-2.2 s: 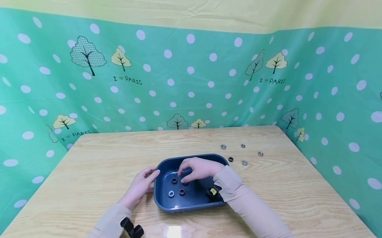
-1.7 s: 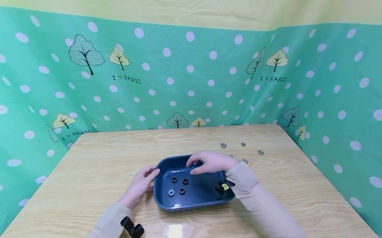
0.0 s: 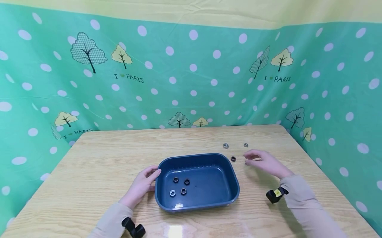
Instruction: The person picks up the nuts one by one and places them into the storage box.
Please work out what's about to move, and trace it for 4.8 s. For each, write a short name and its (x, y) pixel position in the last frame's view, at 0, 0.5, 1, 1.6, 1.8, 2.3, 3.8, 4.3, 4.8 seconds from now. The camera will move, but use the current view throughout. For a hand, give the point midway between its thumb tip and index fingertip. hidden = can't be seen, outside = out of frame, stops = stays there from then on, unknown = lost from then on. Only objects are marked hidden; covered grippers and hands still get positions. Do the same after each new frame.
right hand: (244, 159) (255, 157) (262, 156) (263, 155) (264, 155) (264, 156) (265, 158) (265, 156) (265, 154)

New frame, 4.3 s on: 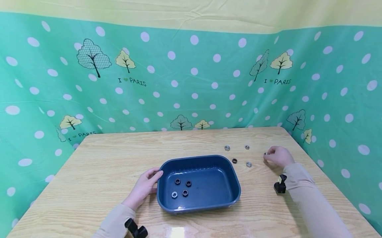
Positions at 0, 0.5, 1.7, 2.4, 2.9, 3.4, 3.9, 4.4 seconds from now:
silver hex nut: (266, 154) (265, 153) (252, 147) (244, 144) (239, 143) (235, 142) (229, 140) (220, 139)
right hand: (266, 158) (266, 155) (253, 148) (243, 146) (239, 144) (234, 143) (227, 141) (217, 140)

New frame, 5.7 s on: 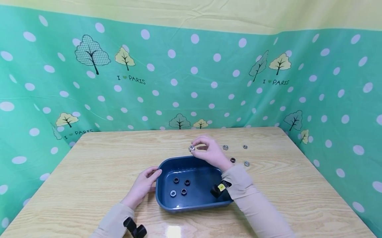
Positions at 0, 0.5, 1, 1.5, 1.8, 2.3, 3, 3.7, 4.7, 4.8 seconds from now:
silver hex nut: (192, 148) (188, 155) (185, 165) (185, 171) (185, 174) (187, 180) (192, 187) (194, 191) stops
right hand: (188, 150) (185, 157) (182, 168) (182, 173) (183, 178) (185, 184) (191, 190) (193, 193) stops

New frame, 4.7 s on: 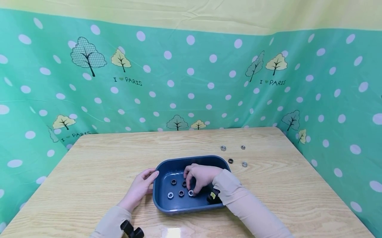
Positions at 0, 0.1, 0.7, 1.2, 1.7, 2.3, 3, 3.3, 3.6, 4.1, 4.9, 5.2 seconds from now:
right hand: (190, 195) (189, 195) (186, 192) (182, 187) (182, 180) (192, 174) (209, 167) (217, 168) (225, 169) (238, 168) (245, 166) (245, 166)

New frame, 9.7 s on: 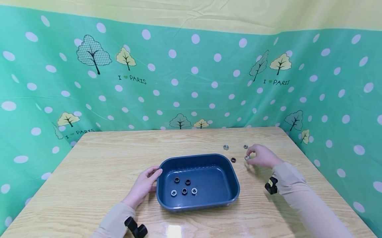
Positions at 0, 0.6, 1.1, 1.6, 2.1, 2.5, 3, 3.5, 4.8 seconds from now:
silver hex nut: (247, 157) (244, 154) (242, 150) (236, 147) (225, 145) (214, 146) (199, 151) (192, 157) (189, 174)
right hand: (246, 161) (244, 156) (242, 153) (235, 149) (224, 148) (213, 149) (197, 154) (189, 160) (187, 178)

